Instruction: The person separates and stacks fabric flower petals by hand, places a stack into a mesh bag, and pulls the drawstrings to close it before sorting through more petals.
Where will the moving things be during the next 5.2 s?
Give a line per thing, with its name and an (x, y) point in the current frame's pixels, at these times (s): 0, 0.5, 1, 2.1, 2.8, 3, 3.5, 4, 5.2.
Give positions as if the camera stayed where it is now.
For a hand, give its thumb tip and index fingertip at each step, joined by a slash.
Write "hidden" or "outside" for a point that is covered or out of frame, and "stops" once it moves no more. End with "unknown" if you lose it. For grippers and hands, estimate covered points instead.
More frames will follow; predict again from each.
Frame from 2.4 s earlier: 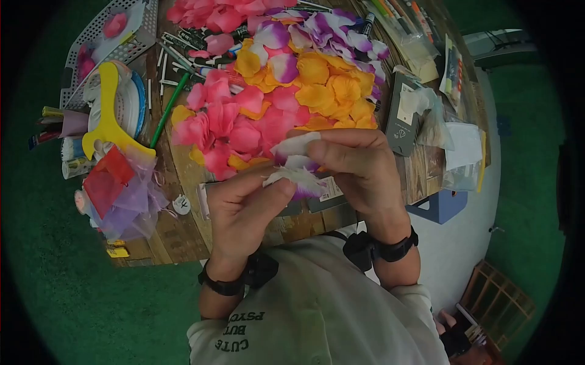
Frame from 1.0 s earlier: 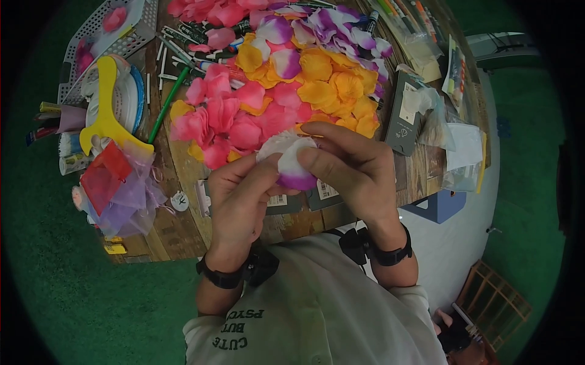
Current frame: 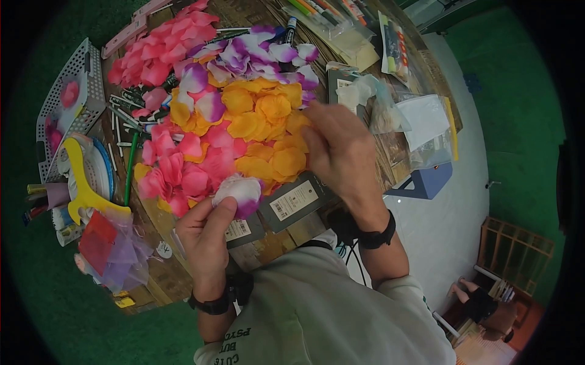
stack of white and purple fabric petals: (239, 194) (242, 199) (239, 205) (215, 190) (221, 190) (221, 192) (218, 193) (223, 191) (212, 198)
white and purple fabric petal: (308, 97) (304, 98) (268, 121) (224, 150) (213, 164) (205, 168) (209, 162) (211, 163) (220, 203)
left hand: (228, 200)/(231, 191) (229, 205)/(233, 196) (224, 210)/(227, 198) (205, 196)/(208, 181) (214, 196)/(217, 182) (213, 199)/(214, 184) (213, 199)/(213, 183) (217, 199)/(213, 184) (209, 207)/(213, 193)
right hand: (309, 133)/(308, 119) (319, 99)/(318, 89) (294, 123)/(285, 113) (246, 154)/(245, 137) (232, 157)/(224, 147) (225, 172)/(216, 160) (222, 167)/(213, 153) (230, 157)/(227, 153) (228, 199)/(217, 185)

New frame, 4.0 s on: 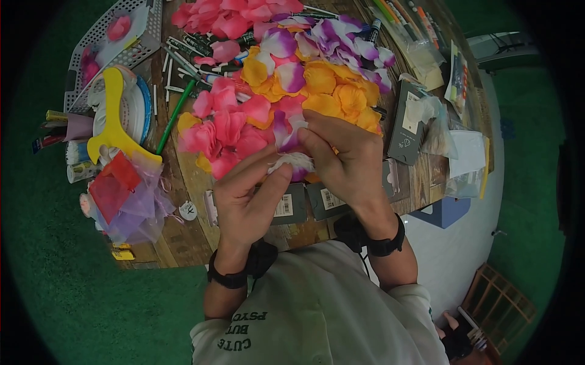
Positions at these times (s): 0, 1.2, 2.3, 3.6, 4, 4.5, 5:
stack of white and purple fabric petals: (292, 165) (283, 170) (296, 180) (225, 164) (250, 168) (270, 189) (274, 187)
white and purple fabric petal: (290, 132) (289, 177) (298, 187) hidden hidden hidden hidden
white and purple fabric petal: hidden (263, 128) (263, 128) (272, 145) (255, 175) hidden hidden
left hand: (284, 172)/(283, 154) (275, 178)/(281, 164) (282, 185)/(291, 175) (218, 172)/(227, 165) (243, 178)/(250, 168) (258, 196)/(265, 181) (268, 194)/(272, 182)
right hand: (313, 132)/(310, 128) (302, 175)/(296, 158) (310, 173)/(307, 150) (285, 139)/(279, 125) (270, 175)/(261, 162) (278, 190)/(272, 168) (295, 180)/(294, 158)

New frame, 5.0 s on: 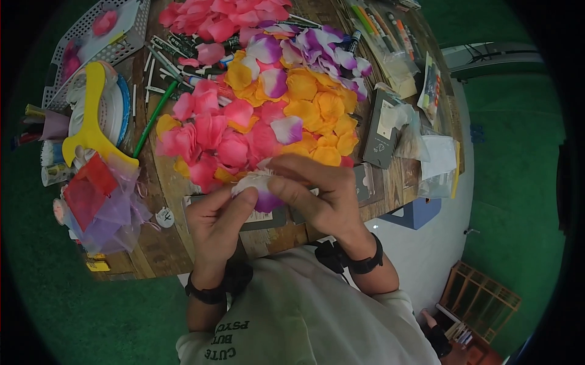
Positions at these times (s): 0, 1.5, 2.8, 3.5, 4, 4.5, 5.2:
stack of white and purple fabric petals: (259, 190) (277, 180) (274, 174) (278, 175) (262, 167) (268, 170) (271, 169)
white and purple fabric petal: (287, 130) (282, 181) hidden hidden hidden hidden hidden
white and purple fabric petal: hidden hidden (369, 90) (373, 91) (271, 170) (273, 170) hidden
left hand: (253, 197)/(256, 185) (264, 188)/(272, 177) (263, 182)/(266, 170) (268, 179)/(270, 165) (253, 177)/(257, 161) (266, 190)/(268, 169) (260, 180)/(263, 167)
right hand: (281, 182)/(279, 161) (294, 175)/(299, 158) (373, 106)/(378, 94) (391, 104)/(381, 96) (290, 177)/(286, 161) (285, 181)/(288, 154) (352, 87)/(354, 81)

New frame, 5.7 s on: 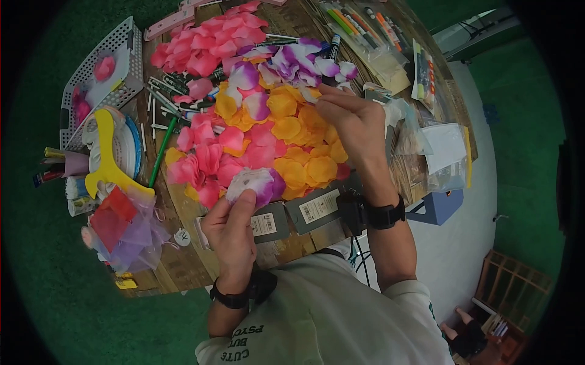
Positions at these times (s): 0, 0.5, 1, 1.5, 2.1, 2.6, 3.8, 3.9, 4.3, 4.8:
stack of white and purple fabric petals: (253, 186) (243, 188) (239, 188) (240, 187) (251, 190) (245, 184) (231, 176) (231, 176) (239, 178) (252, 191)
white and purple fabric petal: (310, 94) (280, 130) (281, 128) (249, 195) hidden hidden hidden hidden hidden hidden
white and purple fabric petal: (243, 76) (243, 76) (243, 76) (243, 76) (243, 76) (243, 76) (251, 170) (252, 169) hidden hidden
left hand: (243, 197)/(246, 186) (236, 198)/(237, 184) (231, 198)/(234, 187) (239, 194)/(242, 181) (249, 203)/(253, 186) (237, 194)/(240, 179) (226, 187)/(229, 173) (227, 189)/(229, 176) (234, 196)/(238, 180) (242, 203)/(248, 190)
right hand: (323, 110)/(319, 97) (301, 130)/(296, 118) (295, 126)/(288, 118) (256, 193)/(251, 178) (263, 187)/(263, 171) (265, 119)/(269, 105) (251, 186)/(255, 173) (253, 185)/(256, 159) (250, 194)/(248, 158) (261, 193)/(256, 166)

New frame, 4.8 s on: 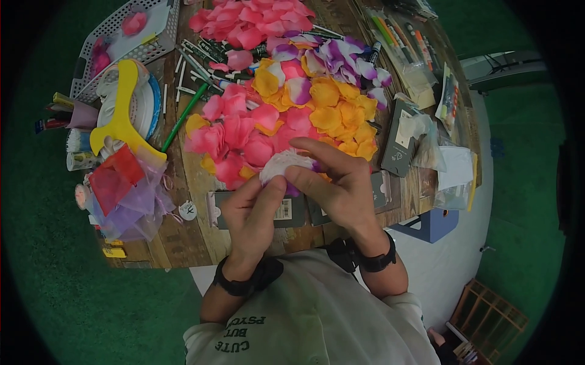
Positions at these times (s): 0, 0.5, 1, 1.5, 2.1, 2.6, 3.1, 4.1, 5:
stack of white and purple fabric petals: (287, 171) (279, 165) (260, 161) (259, 159) (263, 154) (270, 166) (271, 160) (274, 166) (253, 162)
white and purple fabric petal: (276, 72) (276, 72) (275, 70) (304, 60) (268, 163) (281, 176) (276, 182) hidden hidden
left hand: (275, 182)/(282, 169) (273, 177)/(271, 157) (249, 172)/(249, 159) (248, 169)/(250, 155) (256, 171)/(259, 157) (263, 180)/(269, 167) (261, 179)/(265, 165) (266, 177)/(271, 164) (242, 173)/(247, 162)
right hand: (296, 175)/(295, 147) (287, 168)/(282, 152) (284, 79)/(288, 61) (317, 65)/(306, 67) (276, 182)/(279, 167) (291, 181)/(288, 153) (290, 187)/(291, 167) (288, 168)/(293, 146) (281, 117)/(298, 93)

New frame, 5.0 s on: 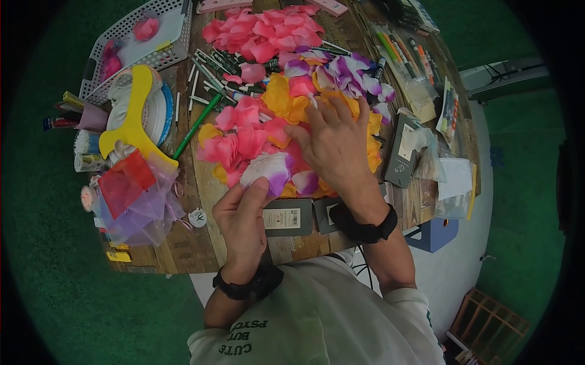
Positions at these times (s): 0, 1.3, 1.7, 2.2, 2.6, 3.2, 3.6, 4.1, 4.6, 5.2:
stack of white and purple fabric petals: (268, 172) (285, 177) (292, 183) (311, 201) (312, 201) (324, 228) (321, 240) (322, 259) (278, 209) (286, 224)
white and purple fabric petal: (315, 103) (295, 184) hidden hidden hidden hidden hidden hidden hidden hidden
white and purple fabric petal: (305, 182) (305, 182) (305, 182) (305, 182) (305, 182) (305, 182) (305, 182) (305, 182) (302, 184) (291, 190)
left hand: (258, 183)/(262, 172) (278, 187)/(283, 174) (284, 192)/(291, 181) (303, 207)/(311, 197) (313, 219)/(307, 189) (312, 234)/(317, 218) (312, 242)/(320, 225) (312, 257)/(320, 245) (271, 210)/(273, 200) (267, 223)/(280, 214)
right hand: (294, 131)/(310, 108) (304, 181)/(309, 164) (304, 194)/(307, 185) (316, 199)/(318, 175) (320, 201)/(320, 186) (339, 225)/(330, 210) (338, 242)/(326, 230) (344, 252)/(335, 246) (318, 186)/(319, 174) (314, 211)/(314, 202)

